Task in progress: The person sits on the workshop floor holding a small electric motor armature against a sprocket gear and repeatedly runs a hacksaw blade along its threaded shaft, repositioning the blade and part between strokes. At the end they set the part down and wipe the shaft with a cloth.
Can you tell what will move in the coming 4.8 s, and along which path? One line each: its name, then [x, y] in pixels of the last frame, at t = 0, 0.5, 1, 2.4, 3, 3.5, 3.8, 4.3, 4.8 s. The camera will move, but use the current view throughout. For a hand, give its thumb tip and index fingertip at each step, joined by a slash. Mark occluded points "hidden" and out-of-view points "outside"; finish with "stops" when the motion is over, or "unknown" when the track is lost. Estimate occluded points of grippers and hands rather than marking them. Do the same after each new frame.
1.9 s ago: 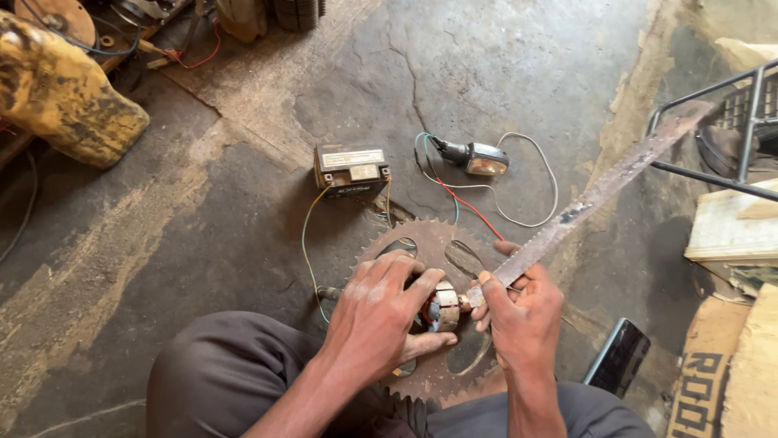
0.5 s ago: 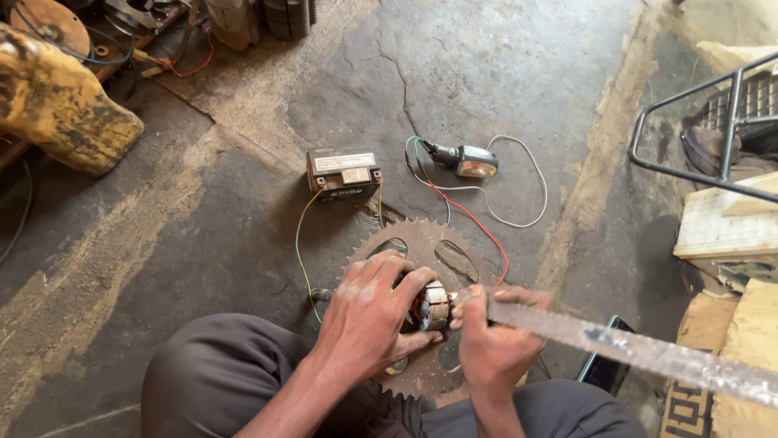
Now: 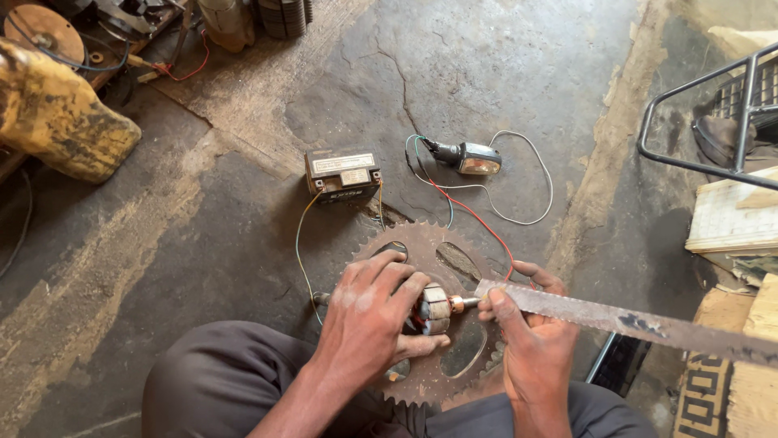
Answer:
long hacksaw blade: [638, 325] [615, 268] [625, 254] [620, 245] [613, 244] [603, 227] [616, 238] [617, 239] [622, 244]
right hand: [498, 294]/[521, 265] [484, 300]/[500, 287] [484, 301]/[495, 278] [479, 295]/[493, 269] [483, 292]/[496, 265] [475, 295]/[484, 266] [484, 298]/[491, 275] stops

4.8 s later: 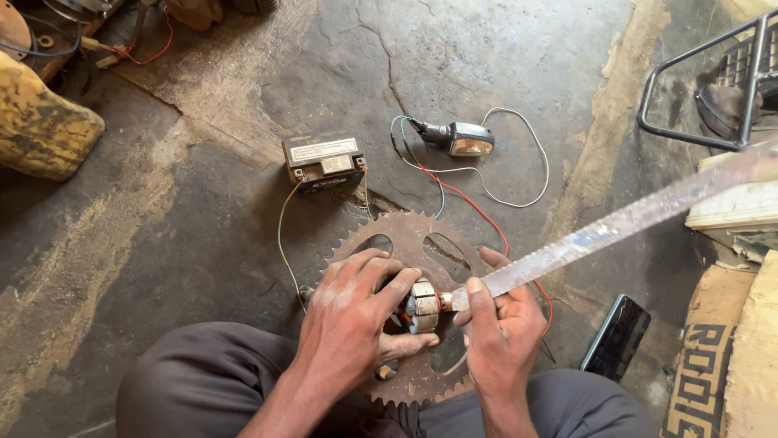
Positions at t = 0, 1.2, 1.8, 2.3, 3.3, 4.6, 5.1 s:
long hacksaw blade: [620, 225] [624, 275] [620, 262] [621, 268] [640, 278] [623, 248] [626, 255]
right hand: [473, 283]/[483, 255] [475, 285]/[479, 290] [476, 279]/[475, 289] [474, 278]/[468, 292] [484, 282]/[489, 304] [477, 280]/[482, 298] [481, 279]/[481, 300]

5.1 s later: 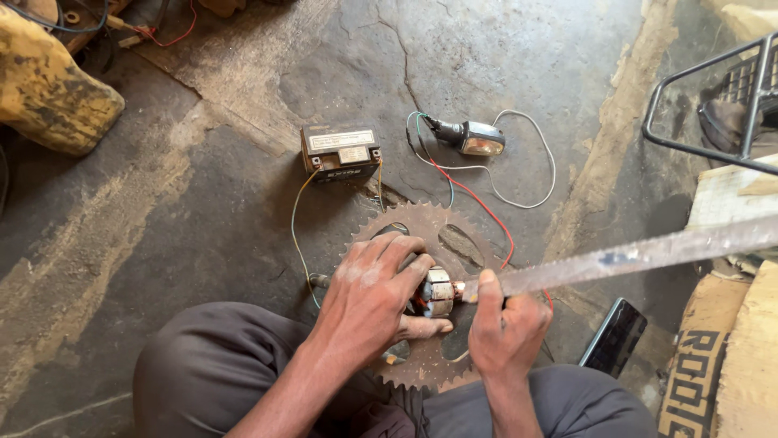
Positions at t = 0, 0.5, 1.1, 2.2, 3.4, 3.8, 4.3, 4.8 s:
long hacksaw blade: [632, 258] [625, 249] [643, 292] [560, 186] [602, 194] [612, 185] [619, 209] [603, 199]
small motor armature: [438, 293] [438, 292] [430, 304] [433, 311] [435, 307] stops
left hand: [442, 334]/[425, 261] [443, 331]/[427, 260] [424, 341]/[432, 272] [435, 349]/[429, 277] [435, 345]/[432, 271] stops
right hand: [489, 275]/[487, 297] [485, 275]/[487, 298] [507, 294]/[508, 279] [467, 292]/[469, 271] [472, 297]/[472, 278] [472, 294]/[471, 276] [478, 290]/[483, 271] [481, 280]/[482, 257]

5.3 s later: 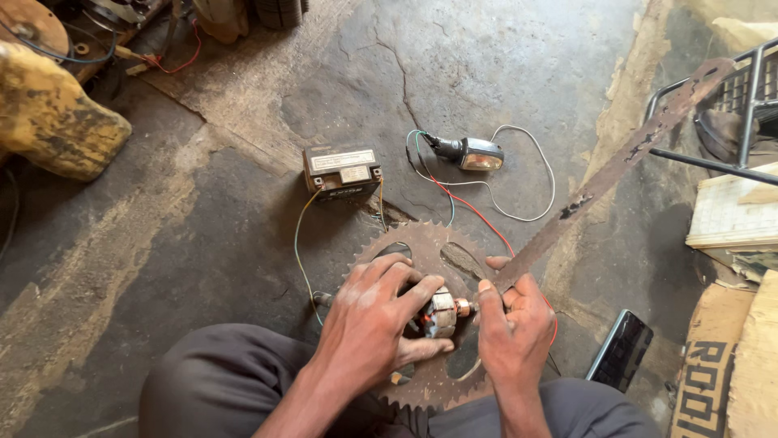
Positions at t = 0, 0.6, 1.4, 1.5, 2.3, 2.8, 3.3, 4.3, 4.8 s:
long hacksaw blade: [601, 184] [552, 210] [591, 191] [583, 187] [550, 192] [572, 191] [614, 219] [610, 210] [598, 209]
right hand: [488, 287]/[493, 265] [492, 280]/[486, 294] [485, 289]/[485, 293] [480, 295]/[479, 289] [479, 283]/[478, 279] [484, 282]/[484, 288] [485, 291]/[483, 304] [480, 293]/[484, 308] [486, 283]/[486, 298]

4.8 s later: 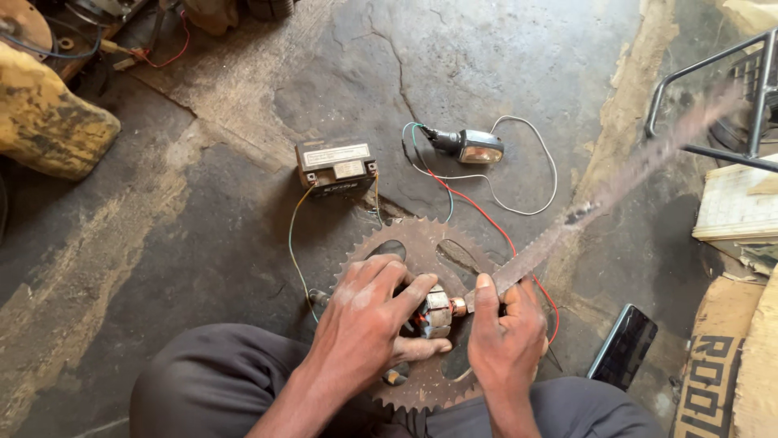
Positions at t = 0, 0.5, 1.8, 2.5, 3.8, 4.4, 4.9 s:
long hacksaw blade: [602, 202] [606, 213] [622, 200] [642, 236] [636, 324] [631, 341] [632, 346]
right hand: [485, 279]/[485, 295] [490, 276]/[483, 289] [497, 279]/[506, 316] [509, 307]/[537, 281] [497, 285]/[501, 304] stops

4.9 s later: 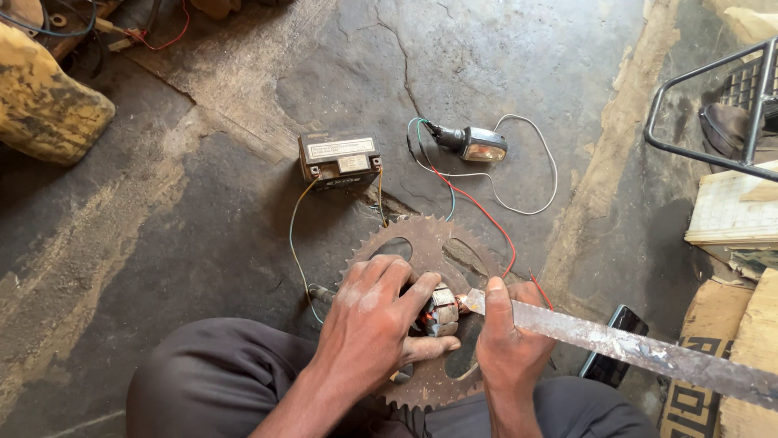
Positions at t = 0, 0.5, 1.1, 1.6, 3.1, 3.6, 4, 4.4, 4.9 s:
long hacksaw blade: [630, 348] [632, 351] [625, 359] [626, 363] [620, 378] [620, 378] [621, 380] stops

